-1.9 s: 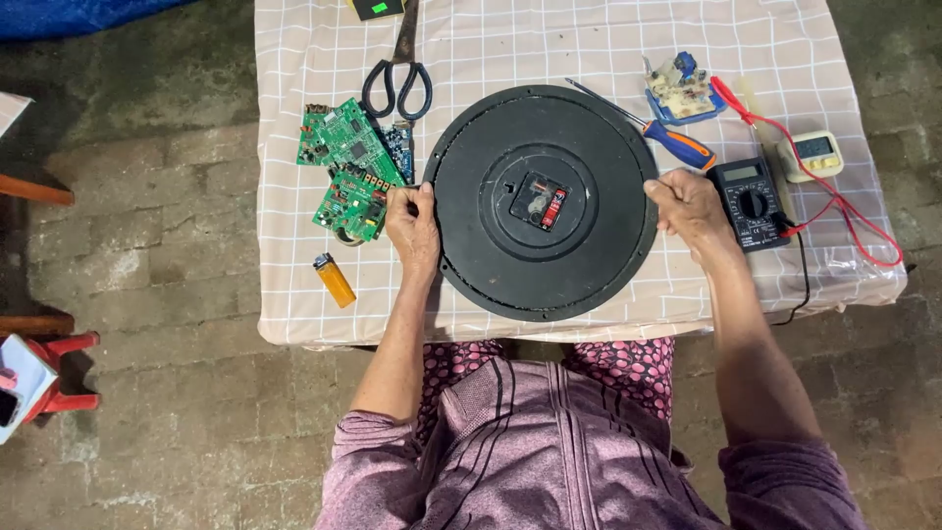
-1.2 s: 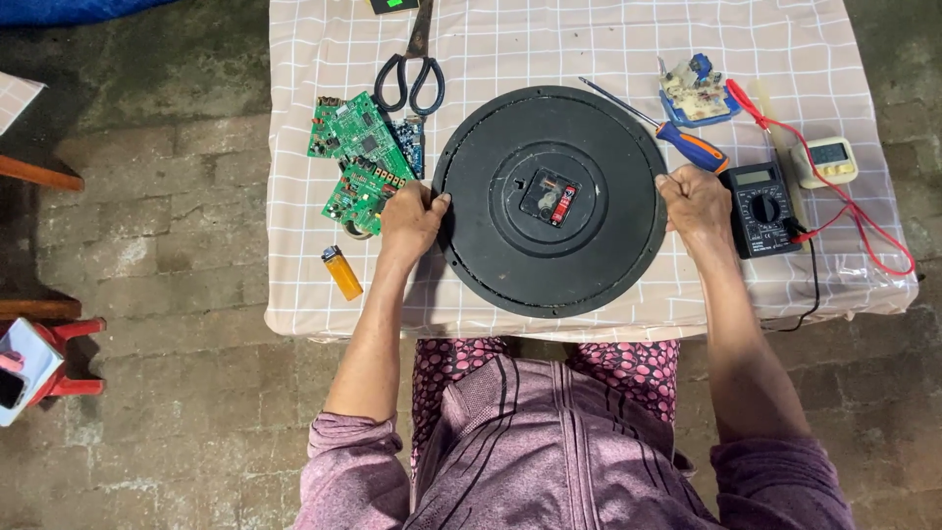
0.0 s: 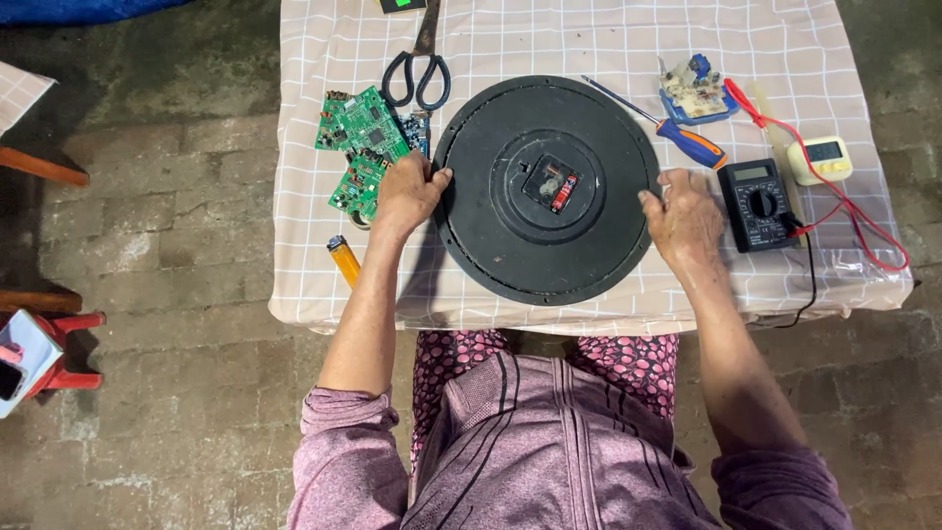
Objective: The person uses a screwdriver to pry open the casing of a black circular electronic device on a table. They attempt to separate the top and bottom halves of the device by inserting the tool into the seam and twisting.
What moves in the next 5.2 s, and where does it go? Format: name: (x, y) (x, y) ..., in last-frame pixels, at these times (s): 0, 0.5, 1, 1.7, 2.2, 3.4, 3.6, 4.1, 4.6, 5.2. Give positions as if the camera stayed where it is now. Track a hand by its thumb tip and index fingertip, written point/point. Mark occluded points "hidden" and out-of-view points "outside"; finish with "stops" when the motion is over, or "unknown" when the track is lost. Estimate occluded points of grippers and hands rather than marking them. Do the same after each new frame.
round black wall clock: (546, 190) (547, 182) (546, 184) (545, 181) (549, 173) (551, 171) stops
blue and orange screwdriver: (668, 130) (668, 130) (669, 125) (756, 157) (713, 277) (632, 300) (634, 299) (617, 301) (618, 305) (618, 291)
left hand: (448, 173)/(433, 182) (449, 170)/(437, 159) (443, 167)/(437, 160) (457, 154)/(427, 153) (456, 146)/(449, 152) (460, 144)/(452, 150) (462, 140)/(453, 148) (469, 133)/(458, 143) stops
right hand: (646, 194)/(662, 182) (643, 198)/(661, 180) (685, 158)/(711, 135) (790, 182)/(817, 159) (743, 299)/(782, 257) (691, 340)/(675, 292) (708, 335)/(667, 290) (712, 337)/(634, 305) (672, 326)/(624, 288) (692, 275)/(662, 273)

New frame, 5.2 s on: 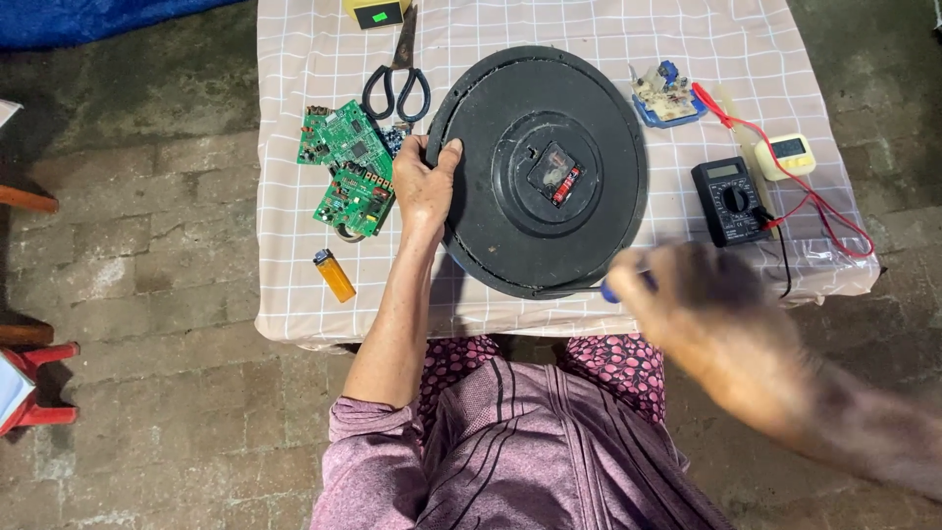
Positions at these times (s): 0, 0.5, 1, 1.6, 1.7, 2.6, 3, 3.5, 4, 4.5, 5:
blue and orange screwdriver: (608, 289) (577, 265) (551, 278) (540, 283) (566, 279) (568, 282) (590, 290) (601, 280) (581, 285) (588, 279) (588, 274)
right hand: (677, 270)/(649, 269) (583, 281)/(583, 236) (559, 272)/(608, 259) (581, 267)/(560, 245) (578, 280)/(526, 269) (589, 280)/(597, 278) (586, 310)/(636, 285) (616, 294)/(652, 276) (583, 300)/(536, 287) (600, 291)/(555, 281) (616, 285)/(560, 275)

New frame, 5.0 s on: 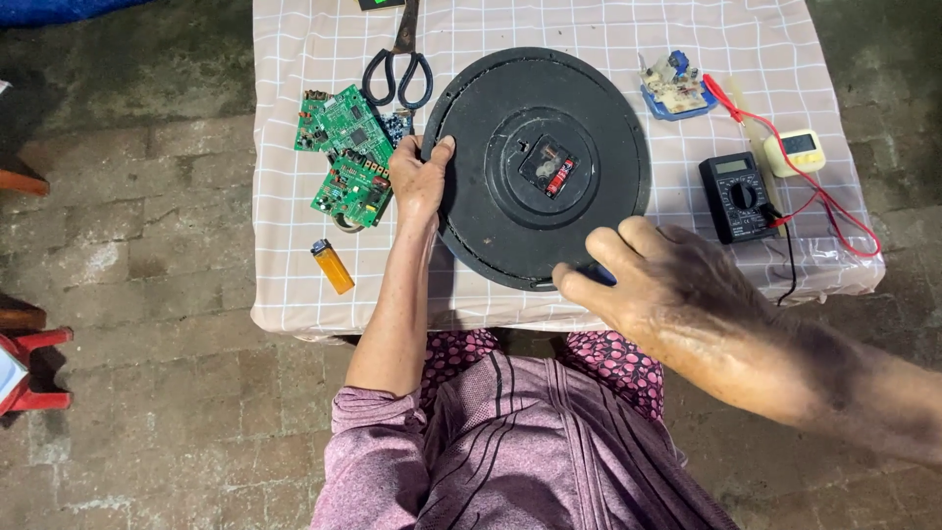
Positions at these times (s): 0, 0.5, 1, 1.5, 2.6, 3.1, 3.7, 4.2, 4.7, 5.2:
round black wall clock: (539, 168) (537, 170) (535, 174) (530, 178) (528, 186) stops
blue and orange screwdriver: (596, 272) hidden hidden (697, 158) (830, 188) (935, 230) (910, 260) (869, 285) (791, 309) (780, 321)
left hand: (448, 140)/(440, 146) (437, 138)/(430, 161) (439, 153)/(432, 163) (433, 167)/(431, 165) (434, 159)/(414, 165) (405, 148)/(403, 189) (409, 149)/(400, 189) (409, 150)/(403, 190) (415, 158)/(419, 183) (416, 159)/(421, 177)
right hand: (625, 284)/(568, 273) (672, 255)/(634, 257) (683, 253)/(681, 229) (693, 190)/(697, 189) (720, 236)/(711, 220) (761, 277)/(756, 262) (755, 303)/(746, 282) (772, 320)/(755, 302) (717, 334)/(703, 317) (720, 345)/(705, 331)

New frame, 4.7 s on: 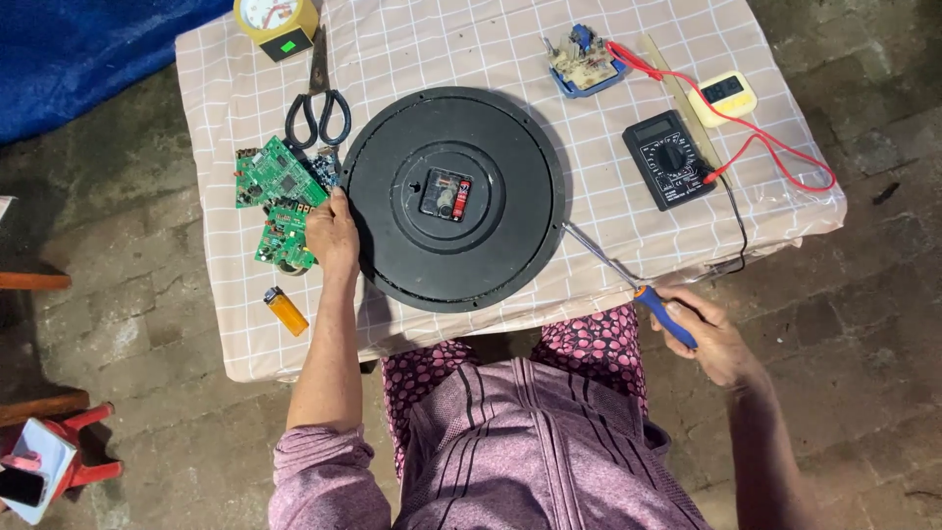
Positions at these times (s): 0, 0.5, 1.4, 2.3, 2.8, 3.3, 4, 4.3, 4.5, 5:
round black wall clock: (452, 199) (452, 197) (452, 199) (460, 198) (459, 193) (457, 197) (445, 183) (432, 176) (423, 173) (430, 167)
blue and orange screwdriver: (643, 293) (640, 306) (618, 222) (470, 224) stops
left hand: (334, 194)/(348, 216) (335, 196)/(347, 210) (337, 192)/(348, 209) (347, 196)/(356, 202) (343, 196)/(352, 193) (345, 255)/(352, 248) (346, 239)/(338, 234) (321, 215)/(313, 211) (312, 199)/(305, 199) (320, 209)/(315, 198)
right hand: (669, 307)/(654, 292) (675, 318)/(660, 305) (624, 243)/(631, 225) (550, 147)/(568, 147) (546, 149)/(562, 149) (549, 149)/(562, 148) (551, 140)/(555, 151) (547, 142)/(546, 149) (538, 146)/(530, 144) (554, 148)/(544, 134)

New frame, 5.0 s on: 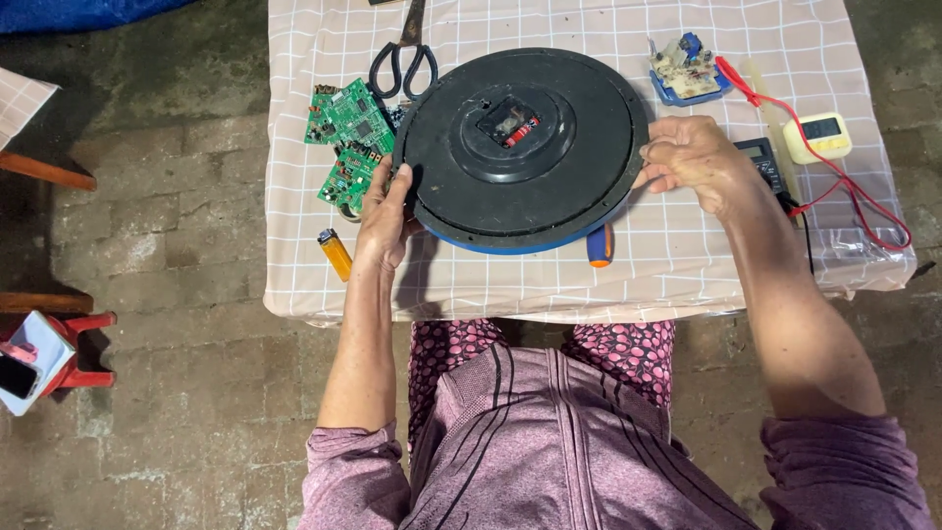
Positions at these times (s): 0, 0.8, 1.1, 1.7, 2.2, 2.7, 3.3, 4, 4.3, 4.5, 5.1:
round black wall clock: (520, 149) (523, 162) (524, 163) (529, 158) (533, 159) (534, 162) (534, 167) (554, 166) (549, 168) (550, 171) (558, 175)
blue and orange screwdriver: (599, 241) hidden hidden hidden hidden (406, 215) (408, 202) stops
left hand: (401, 166)/(394, 154) (414, 184)/(399, 174) (408, 242)/(426, 237) (506, 279)/(493, 246) (468, 257)/(458, 239) (403, 235)/(387, 217) (447, 264)/(426, 241) (480, 237)/(442, 210) (557, 284)/(541, 255) (552, 276)/(544, 263) (561, 277)/(556, 269)
right hand: (651, 156)/(640, 140) (637, 164)/(640, 148) (635, 166)/(639, 145) (644, 150)/(638, 134) (649, 152)/(646, 135) (648, 156)/(646, 136) (649, 162)/(640, 144) (666, 190)/(675, 165) (658, 197)/(671, 167) (658, 200)/(669, 170) (668, 207)/(675, 185)

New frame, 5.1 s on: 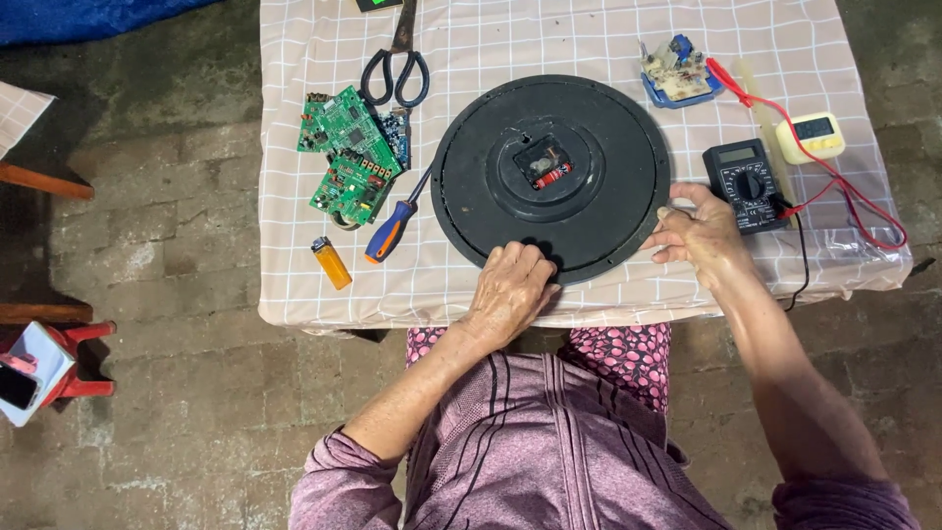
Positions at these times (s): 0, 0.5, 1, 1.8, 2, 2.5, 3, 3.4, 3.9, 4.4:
left hand: (555, 283)/(549, 275) (576, 286)/(567, 270) (588, 272)/(576, 276) (583, 267)/(578, 271) (583, 266)/(579, 269) (578, 267)/(575, 273) (579, 271)/(575, 280) (580, 271)/(577, 279) (588, 274)/(581, 280) (474, 215)/(462, 198)
right hand: (662, 210)/(669, 188) (656, 214)/(661, 198) (654, 216)/(653, 213) (659, 222)/(665, 219) (624, 249)/(621, 236) (609, 265)/(611, 263) (668, 211)/(667, 217) (662, 220)/(655, 221) (646, 220)/(647, 232) (647, 224)/(646, 233)

